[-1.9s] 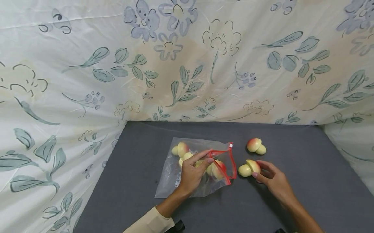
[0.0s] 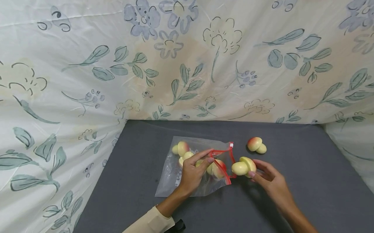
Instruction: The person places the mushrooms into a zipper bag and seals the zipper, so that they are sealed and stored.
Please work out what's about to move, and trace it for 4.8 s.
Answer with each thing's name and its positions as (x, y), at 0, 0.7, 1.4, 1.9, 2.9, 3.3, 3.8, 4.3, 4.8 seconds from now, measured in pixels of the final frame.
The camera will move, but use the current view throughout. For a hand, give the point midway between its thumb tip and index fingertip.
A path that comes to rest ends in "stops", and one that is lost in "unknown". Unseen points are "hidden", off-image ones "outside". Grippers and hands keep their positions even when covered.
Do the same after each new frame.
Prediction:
yellow toy mushroom with reddish cap: (244, 167) (238, 166) (229, 166) (223, 167) (218, 170) stops
right hand: (252, 168) (246, 167) (237, 166) (231, 167) (231, 170) (234, 169) (239, 168) (246, 162) (259, 156)

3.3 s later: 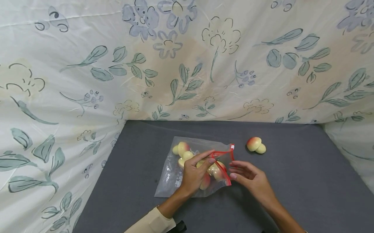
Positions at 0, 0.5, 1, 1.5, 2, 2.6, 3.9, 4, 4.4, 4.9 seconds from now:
right hand: (233, 169) (238, 168) (245, 162) (258, 155) (265, 151) (265, 146) (259, 143) (259, 143) (260, 146) (260, 150)

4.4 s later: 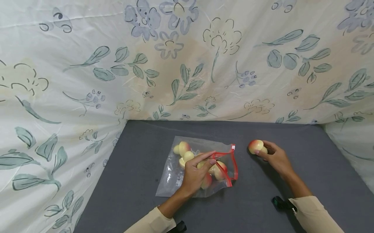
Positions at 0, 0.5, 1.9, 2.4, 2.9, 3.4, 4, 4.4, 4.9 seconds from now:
yellow toy mushroom with reddish cap: (258, 148) (257, 152) (251, 163) (246, 165) (239, 166) (233, 165) (226, 165) (218, 173) (218, 173)
right hand: (261, 146) (261, 150) (255, 162) (251, 164) (244, 165) (239, 164) (231, 164) stops

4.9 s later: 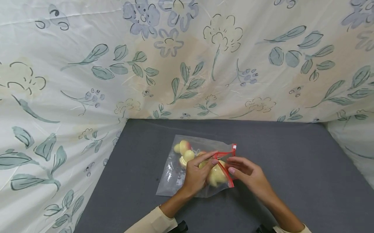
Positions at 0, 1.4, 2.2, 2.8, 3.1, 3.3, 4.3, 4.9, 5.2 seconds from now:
clear zipper bag with red seal: (197, 166) (196, 159) (197, 161) (202, 164) (203, 166) (204, 167) stops
left hand: (219, 158) (199, 136) (202, 136) (226, 153) (233, 161) (236, 165) (232, 171) (233, 174) (235, 176)
right hand: (231, 164) (248, 168) (255, 167) (258, 166) (258, 166) (258, 166) (250, 153) (244, 147) (243, 146)

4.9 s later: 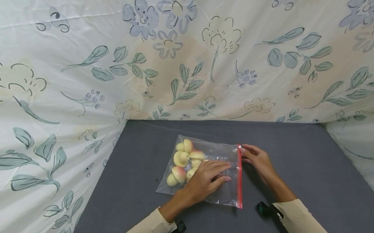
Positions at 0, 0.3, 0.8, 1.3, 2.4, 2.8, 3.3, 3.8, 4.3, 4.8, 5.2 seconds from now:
left hand: (232, 174) (234, 177) (234, 171) (235, 145) (240, 146) (239, 145) (239, 144) (240, 145) (238, 143) stops
right hand: (243, 147) (242, 146) (241, 146) (241, 147) (240, 147) (239, 147) (239, 147) (239, 149) (240, 152) (239, 155) (239, 157)

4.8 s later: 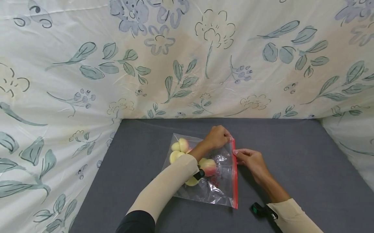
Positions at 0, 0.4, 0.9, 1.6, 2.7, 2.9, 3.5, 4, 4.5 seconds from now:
left hand: (233, 139) (233, 139) (232, 139) (232, 138) (228, 134) (228, 133) (225, 131) stops
right hand: (235, 152) (235, 155) (235, 158) (235, 162) (235, 174) (235, 176) (235, 182) (235, 188) (235, 193)

